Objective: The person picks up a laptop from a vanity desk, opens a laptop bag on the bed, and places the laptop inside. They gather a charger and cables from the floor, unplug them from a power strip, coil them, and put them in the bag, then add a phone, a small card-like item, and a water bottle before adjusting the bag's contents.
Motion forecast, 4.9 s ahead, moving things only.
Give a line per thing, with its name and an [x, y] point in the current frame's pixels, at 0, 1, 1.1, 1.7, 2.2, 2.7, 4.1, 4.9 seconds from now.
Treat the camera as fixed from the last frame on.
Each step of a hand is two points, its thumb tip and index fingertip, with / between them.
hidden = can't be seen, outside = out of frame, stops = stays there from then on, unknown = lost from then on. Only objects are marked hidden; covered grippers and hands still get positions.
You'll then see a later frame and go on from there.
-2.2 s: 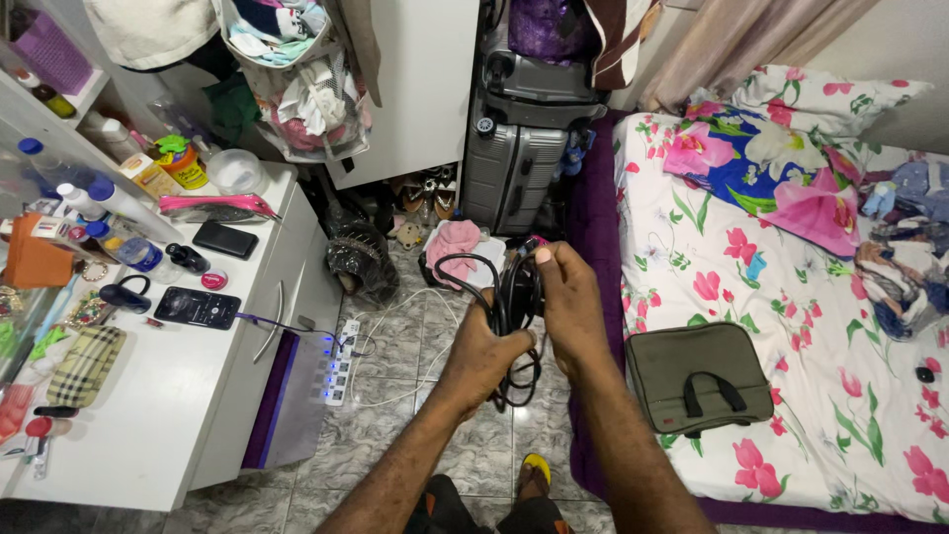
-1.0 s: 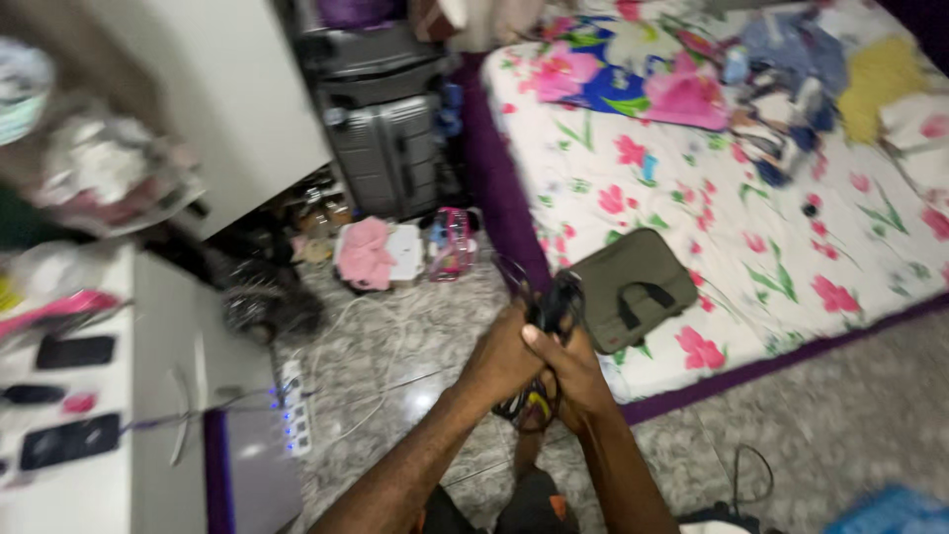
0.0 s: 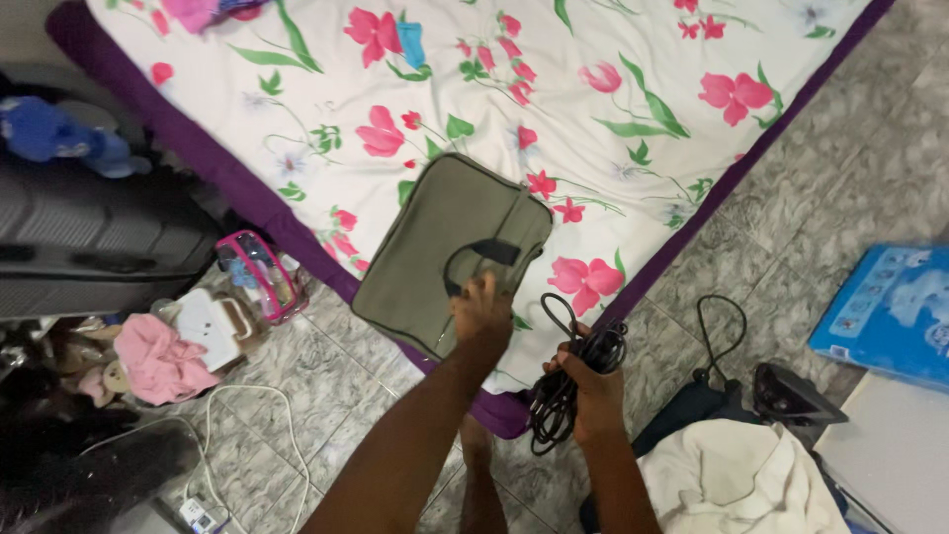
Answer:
black laptop charger with coiled cable: [575, 374] [432, 285] [404, 275] [392, 243] hidden hidden hidden hidden
olive green laptop bag: [452, 255] [419, 237] [411, 238] [417, 238] [424, 239] [425, 239] [425, 264] [425, 264]
left hand: [502, 313]/[499, 300] [328, 235]/[341, 193] [315, 234]/[325, 192] [310, 241]/[320, 192] [325, 241]/[332, 200] [326, 237]/[332, 206] [199, 532]/[188, 489] outside
right hand: [564, 355]/[573, 328] [416, 265]/[420, 246] [392, 258]/[397, 240] [390, 226]/[420, 213] [335, 233]/[348, 207] [338, 236]/[357, 214] [357, 365]/[361, 339] outside

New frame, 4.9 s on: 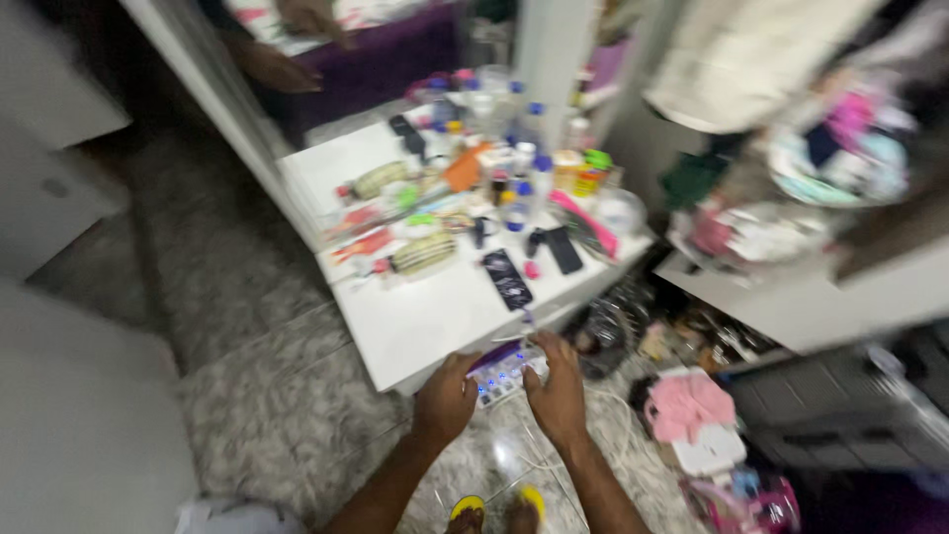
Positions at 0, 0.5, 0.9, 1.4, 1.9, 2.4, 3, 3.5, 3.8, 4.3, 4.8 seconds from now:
cream plaid pouch: [421, 254] [421, 254] [408, 249] [406, 258] [428, 288] [625, 356] outside outside outside outside outside
left hand: [471, 377]/[477, 353] [403, 319]/[388, 294] [399, 305]/[383, 282] [394, 301]/[376, 285] [429, 282]/[422, 284] [604, 333]/[602, 331] outside outside outside outside outside
right hand: [526, 369]/[532, 336] [443, 297]/[433, 265] [431, 264]/[407, 246] [424, 270]/[403, 234] [436, 312]/[433, 255] [651, 387]/[667, 364] outside outside outside outside outside

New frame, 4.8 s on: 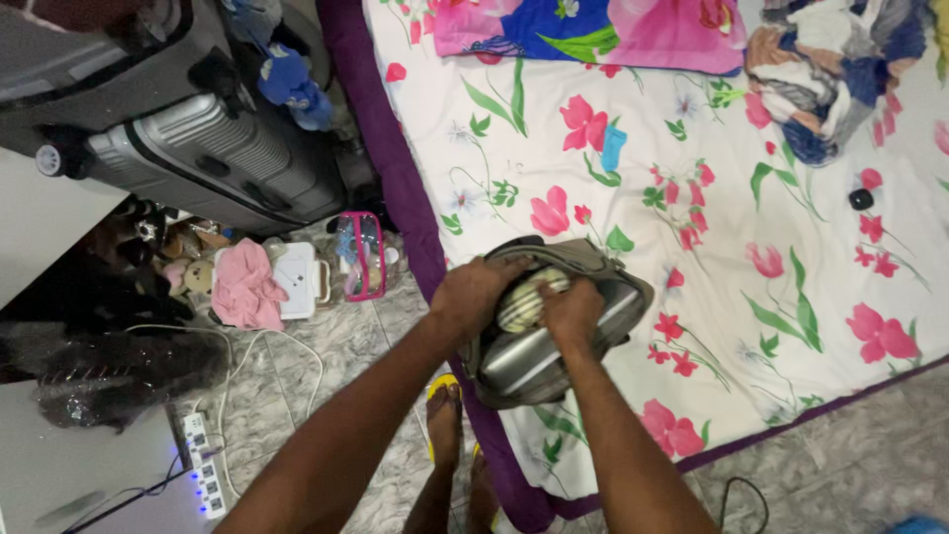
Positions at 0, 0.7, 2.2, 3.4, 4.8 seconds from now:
olive green laptop bag: [552, 319] [562, 329] [518, 336] stops
left hand: [495, 289]/[528, 254] [519, 345]/[542, 315] outside outside outside
right hand: [541, 283]/[561, 281] [541, 315]/[551, 315] outside outside outside

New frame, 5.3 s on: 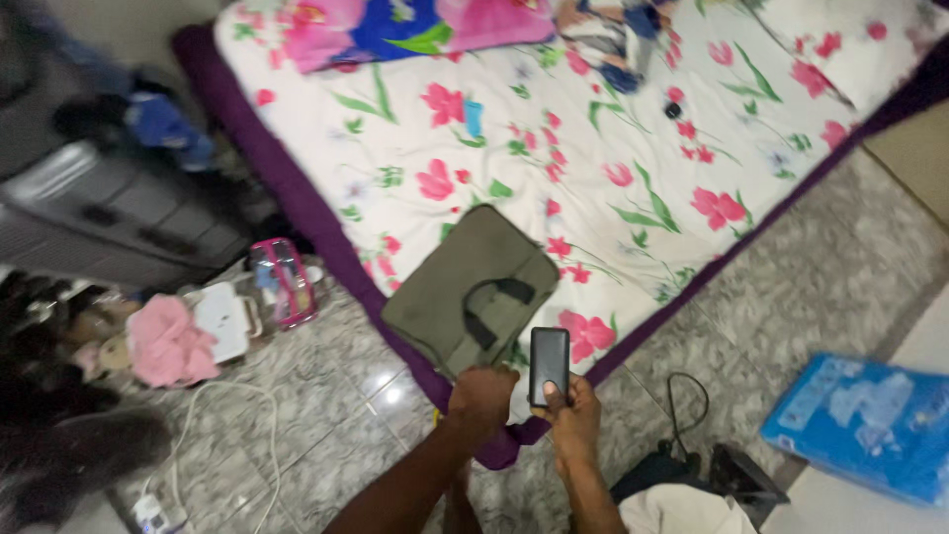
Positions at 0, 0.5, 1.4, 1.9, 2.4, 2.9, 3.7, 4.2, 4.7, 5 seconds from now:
olive green laptop bag: [470, 292] [474, 287] [465, 270] [476, 286] [469, 280] stops
black power bank: [549, 368] [574, 349] hidden hidden hidden hidden hidden hidden hidden hidden
left hand: [504, 401]/[508, 392] [498, 348]/[492, 350] [397, 241]/[416, 207] [428, 281]/[444, 247] [493, 339]/[493, 316] [314, 444]/[302, 418] outside outside outside outside
right hand: [547, 383]/[550, 378] [566, 368]/[569, 364] [421, 258]/[430, 239] [462, 274]/[453, 264] [522, 313]/[519, 304] [407, 351]/[406, 332] outside outside outside outside

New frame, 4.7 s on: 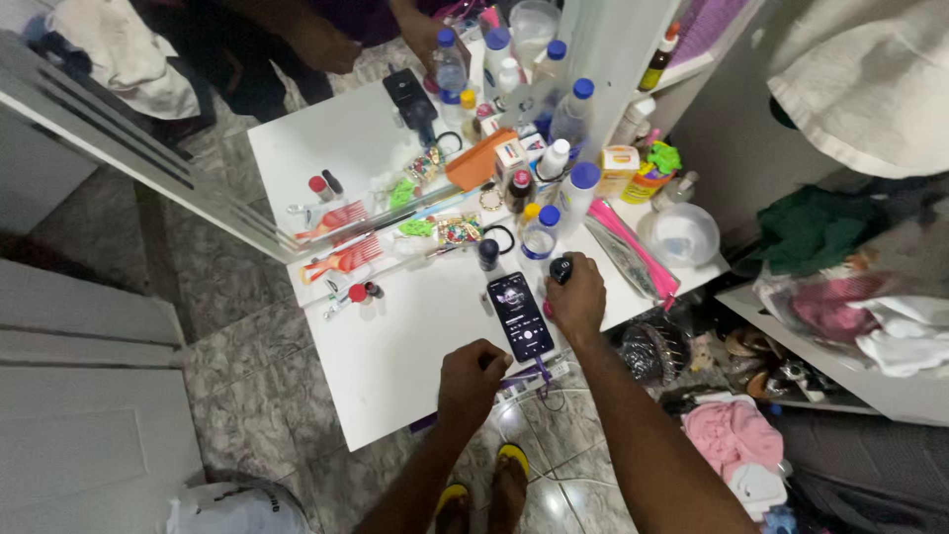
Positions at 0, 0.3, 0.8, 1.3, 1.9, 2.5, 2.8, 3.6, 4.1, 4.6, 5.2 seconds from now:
small glossy black bottle: [560, 271] [573, 276] outside outside outside outside outside outside hidden hidden hidden
left hand: [510, 357]/[503, 362] [500, 355]/[493, 365] [596, 436]/[599, 450] outside outside outside outside outside outside outside outside
right hand: [548, 280]/[567, 258] [559, 282]/[579, 258] [684, 479]/[743, 465] outside outside outside outside outside outside outside outside

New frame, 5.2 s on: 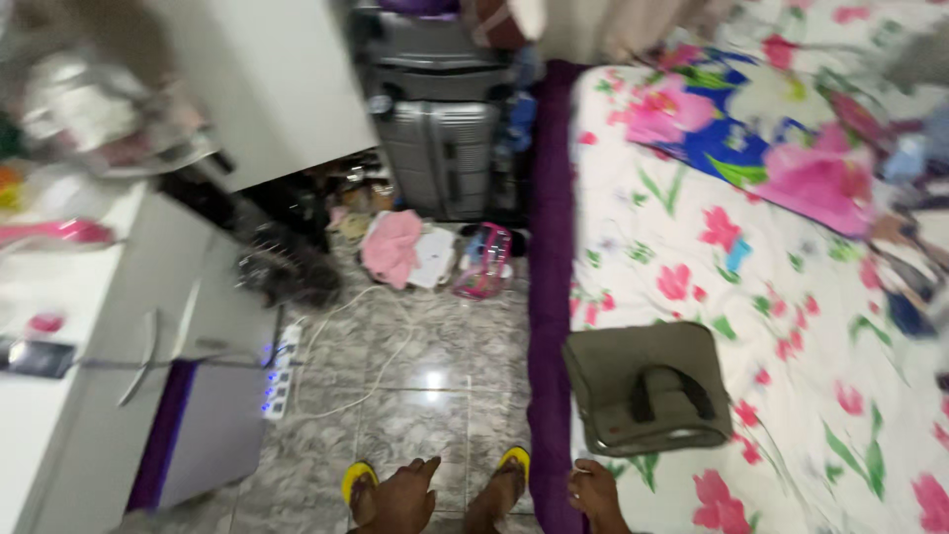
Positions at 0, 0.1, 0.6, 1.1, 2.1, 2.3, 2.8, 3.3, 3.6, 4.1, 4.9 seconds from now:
white phone charger with purple cable: [208, 360] [208, 360] [208, 360] [208, 360] [190, 397] [210, 390] [273, 375] [292, 355] [293, 354] [278, 365] [301, 349]
left hand: [434, 498]/[437, 458] [410, 511]/[411, 471] [213, 532]/[225, 514] outside/[11, 481] outside outside/[2, 455] [164, 420]/[173, 413] [258, 429]/[248, 420] [256, 441]/[246, 431] [256, 433]/[250, 429] [120, 391]/[164, 391]
right hand: [567, 466]/[567, 449] [531, 461]/[531, 448] [267, 428]/[276, 432] [71, 425]/[84, 422] [27, 420]/[10, 411] [86, 396]/[78, 389] [192, 384]/[185, 383] [228, 413]/[225, 397] [235, 413]/[236, 394] [210, 415]/[219, 393] [112, 376]/[116, 393]

